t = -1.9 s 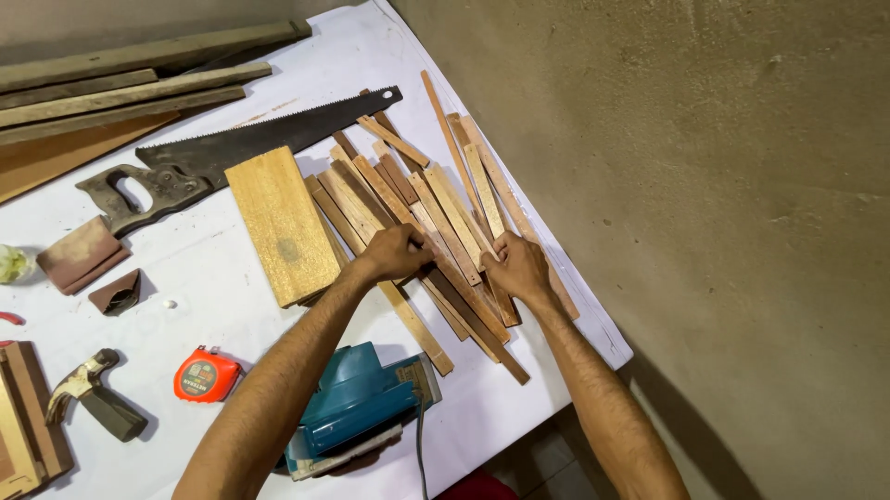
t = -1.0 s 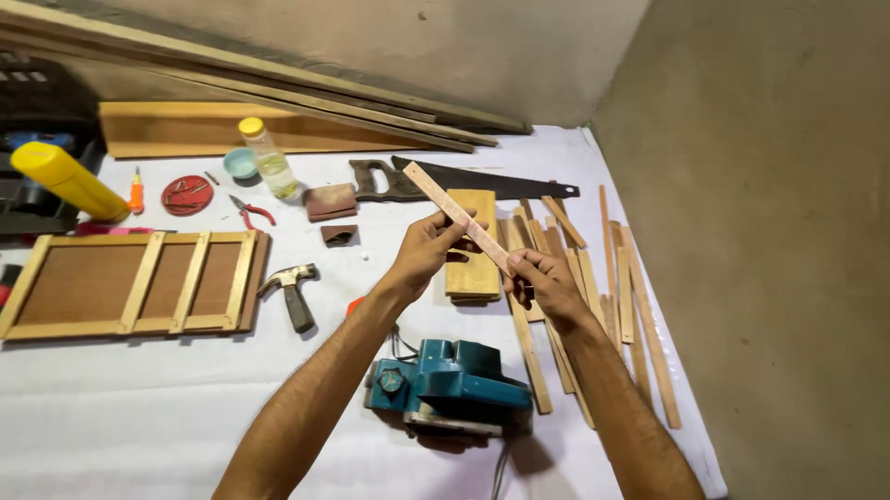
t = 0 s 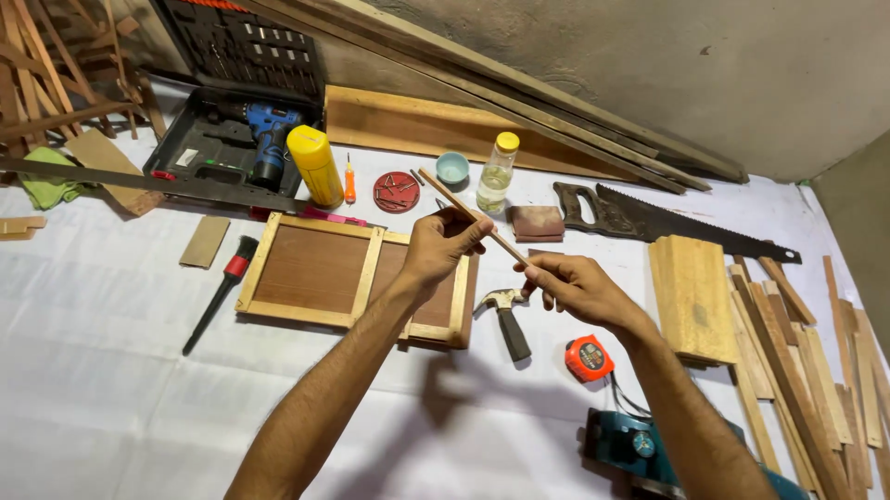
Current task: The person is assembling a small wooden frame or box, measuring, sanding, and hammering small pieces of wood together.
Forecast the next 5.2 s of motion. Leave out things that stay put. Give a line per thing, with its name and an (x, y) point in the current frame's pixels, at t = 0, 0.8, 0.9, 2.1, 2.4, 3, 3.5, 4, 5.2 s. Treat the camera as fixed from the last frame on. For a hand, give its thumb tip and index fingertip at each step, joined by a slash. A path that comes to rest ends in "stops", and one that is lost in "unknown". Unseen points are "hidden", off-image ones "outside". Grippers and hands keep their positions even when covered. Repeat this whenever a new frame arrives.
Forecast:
short pale wooden strip: (476, 219) (369, 225) (365, 228) (225, 232) (187, 243) (123, 268) (122, 293) (142, 295) outside
folded sandpaper with tan backing: (206, 242) (206, 242) (206, 242) (206, 242) (206, 242) (206, 242) (206, 242) (201, 247) outside
left hand: (488, 224)/(486, 228) (332, 190)/(337, 197) (307, 182)/(314, 186) (162, 174)/(175, 181) (139, 178)/(163, 176) (104, 240)/(117, 233) (114, 279)/(114, 267) (137, 283)/(134, 266) outside/(1, 236)
right hand: (531, 272)/(518, 274) (414, 263)/(406, 284) (416, 266)/(409, 287) (218, 236)/(232, 263) (161, 229)/(168, 240) (88, 253)/(105, 262) (92, 290)/(114, 285) (194, 274)/(211, 258) (34, 250)/(31, 236)

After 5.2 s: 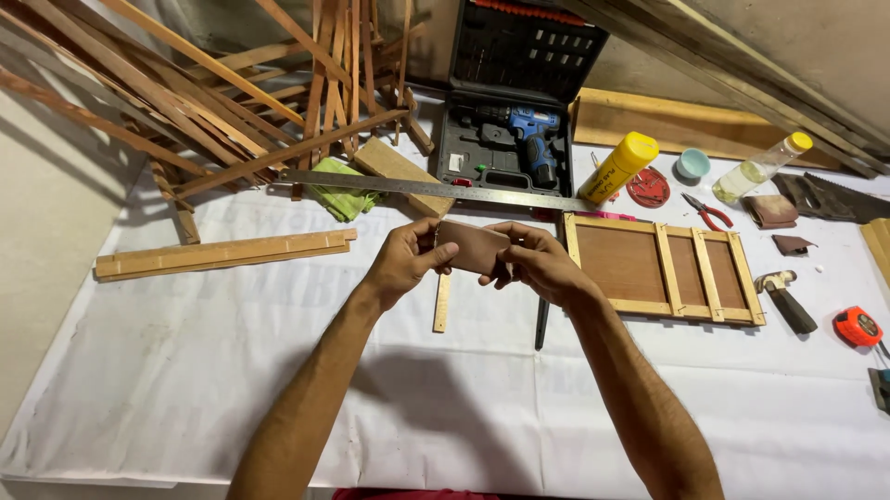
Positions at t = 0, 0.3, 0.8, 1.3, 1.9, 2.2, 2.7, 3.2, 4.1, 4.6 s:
short pale wooden strip: (444, 285) (444, 285) (444, 285) (454, 288) (467, 290) (469, 275) (463, 293) (463, 293) (463, 310) (463, 309)
folded sandpaper with tan backing: (471, 249) (474, 232) (480, 248) (494, 268) (499, 255) (479, 284) (465, 269) (464, 247) (468, 255) (468, 265)
left hand: (456, 249)/(458, 238) (451, 258)/(448, 254) (461, 247)/(453, 243) (474, 284)/(447, 274) (476, 301)/(456, 282) (464, 316)/(465, 280) (452, 301)/(454, 275) (443, 276)/(459, 259) (465, 340)/(455, 270) (467, 338)/(455, 281)
right hand: (501, 252)/(483, 238) (494, 257)/(501, 257) (503, 258)/(502, 242) (510, 289)/(500, 268) (512, 275)/(499, 258) (478, 305)/(464, 288) (476, 300)/(464, 275) (484, 282)/(468, 260) (485, 297)/(469, 274) (484, 301)/(467, 279)

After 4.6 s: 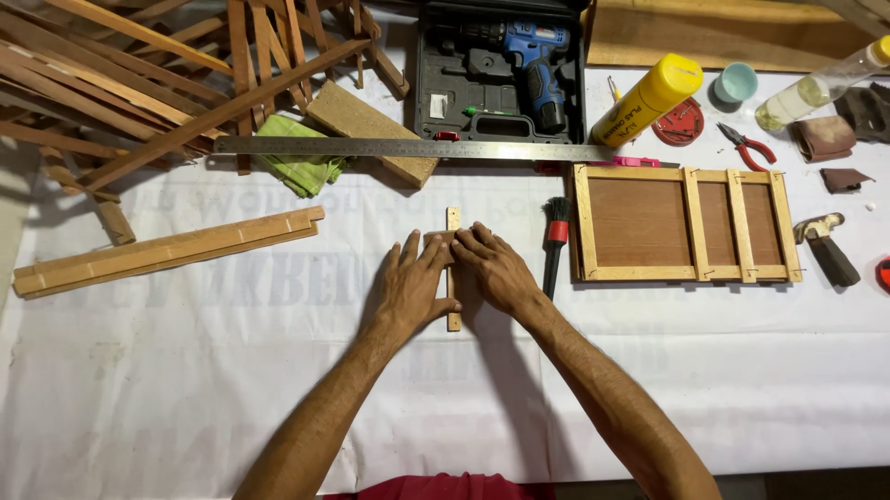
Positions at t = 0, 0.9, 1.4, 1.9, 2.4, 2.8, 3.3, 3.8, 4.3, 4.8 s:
short pale wooden strip: (453, 271) (453, 283) (453, 283) (453, 283) (453, 283) (453, 223) (459, 233) (459, 246) (467, 257) (467, 257)
folded sandpaper with tan backing: (449, 247) (447, 224) (452, 275) (450, 248) (444, 231) (462, 285) stops
thick rectangular wooden block: (371, 135) (371, 135) (371, 135) (371, 135) (371, 135) (371, 135) (373, 132) (370, 139) (368, 147) (390, 159)
left hand: (458, 312)/(441, 245) (417, 248)/(439, 227) (423, 291)/(446, 269) (418, 273)/(445, 255) (424, 261)/(443, 241) (431, 246)/(432, 226) (413, 186)/(418, 182) (421, 187)/(424, 180) (341, 133)/(299, 99) (358, 149)/(326, 122)
right hand: (476, 265)/(455, 240) (479, 252)/(460, 228) (475, 293)/(459, 267) (474, 277)/(458, 251) (471, 262)/(456, 237) (456, 244)/(464, 231) (454, 244)/(464, 217) (453, 251)/(467, 230) (465, 162)/(459, 168) (471, 168)/(470, 180)

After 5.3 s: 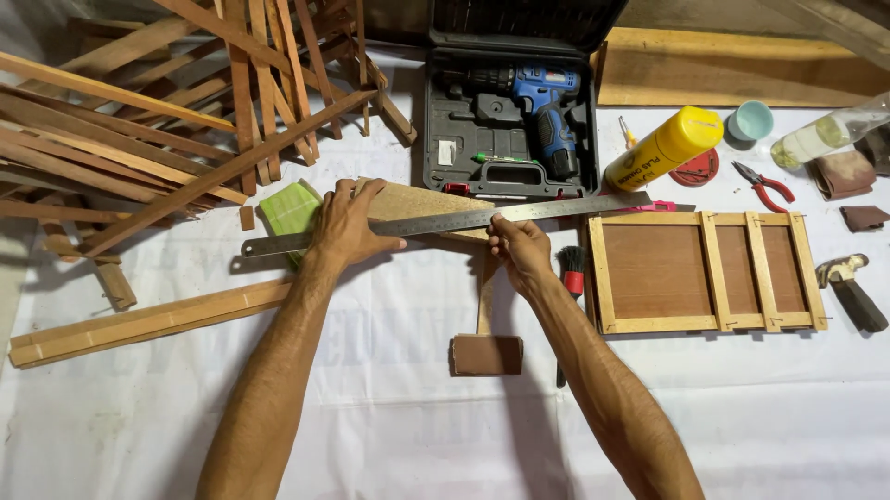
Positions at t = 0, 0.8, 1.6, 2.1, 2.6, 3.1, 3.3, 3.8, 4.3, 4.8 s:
folded sandpaper with tan backing: (487, 356) (487, 356) (487, 356) (503, 372) (499, 346) (491, 284) (488, 276) (488, 345) (482, 272) (484, 325)
thick rectangular wooden block: (420, 212) (437, 218) stops
left hand: (400, 252)/(378, 183) (403, 244)/(386, 184) (477, 350)/(473, 294) (475, 336)/(462, 325) (478, 348)/(475, 315) (455, 291)/(468, 268) (452, 281)/(469, 256) (449, 346)/(471, 317) (440, 289)/(466, 262) (447, 324)/(468, 302)
right hand: (497, 217)/(503, 224) (500, 240)/(516, 228) (484, 279)/(495, 254) (502, 336)/(507, 293) (503, 338)/(495, 309) (506, 295)/(491, 269) (504, 286)/(488, 260) (507, 340)/(487, 315) (503, 289)/(483, 262) (510, 333)/(485, 303)

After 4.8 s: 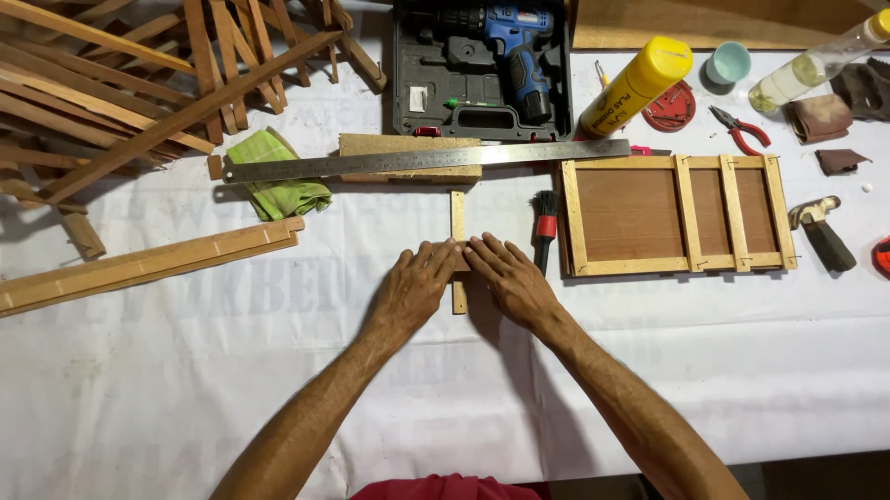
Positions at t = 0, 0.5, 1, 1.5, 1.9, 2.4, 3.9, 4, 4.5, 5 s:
short pale wooden strip: (459, 250) (459, 250) (459, 250) (459, 250) (459, 250) (459, 250) (460, 254) (460, 255) (496, 226) (447, 238)
folded sandpaper with tan backing: (459, 257) (457, 243) (457, 219) (455, 266) (457, 225) (461, 275) (374, 264) (381, 264) stops
left hand: (428, 269)/(449, 247) (423, 264)/(449, 240) (422, 237)/(450, 213) (427, 284)/(450, 267) (431, 244)/(450, 225) (436, 290)/(454, 269) (365, 265)/(360, 239) (391, 259)/(389, 237) (464, 187)/(460, 154) (441, 204)/(438, 177)
right hand: (492, 278)/(467, 248) (490, 266)/(465, 241) (485, 243)/(467, 215) (475, 288)/(457, 261) (472, 247)/(459, 222) (496, 288)/(462, 268) (451, 279)/(479, 272) (462, 277)/(482, 272) (524, 248)/(519, 259) (492, 245)/(453, 263)

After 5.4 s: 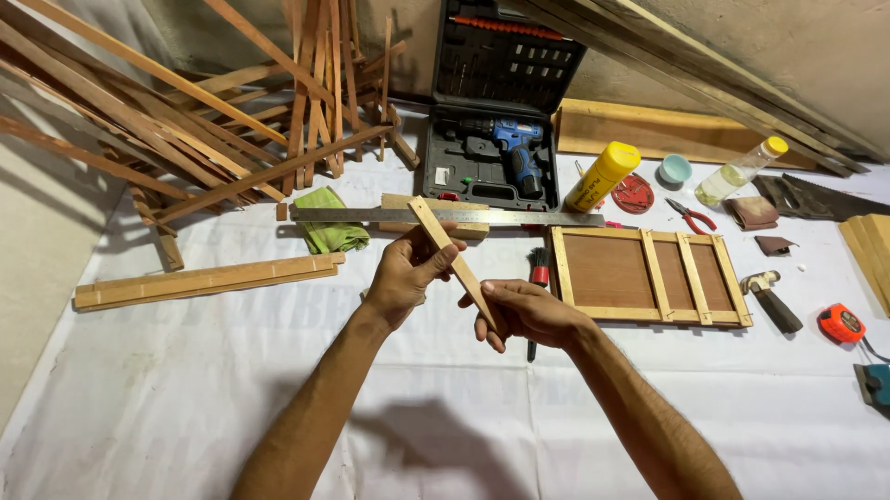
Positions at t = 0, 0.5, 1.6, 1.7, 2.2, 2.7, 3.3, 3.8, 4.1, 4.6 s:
short pale wooden strip: (456, 265) (514, 287) (691, 339) (702, 338) (694, 312) (639, 294) (632, 289) stops
left hand: (452, 249)/(456, 227) (509, 269)/(511, 254) (678, 318)/(665, 309) (688, 316)/(676, 308) (682, 296)/(665, 283) (627, 287)/(614, 274) stops
right hand: (490, 282)/(463, 305) (526, 310)/(519, 327) (693, 354)/(680, 354) (705, 351)/(689, 350) (689, 323)/(674, 312) (641, 308)/(633, 288) (634, 304)/(628, 282) stops

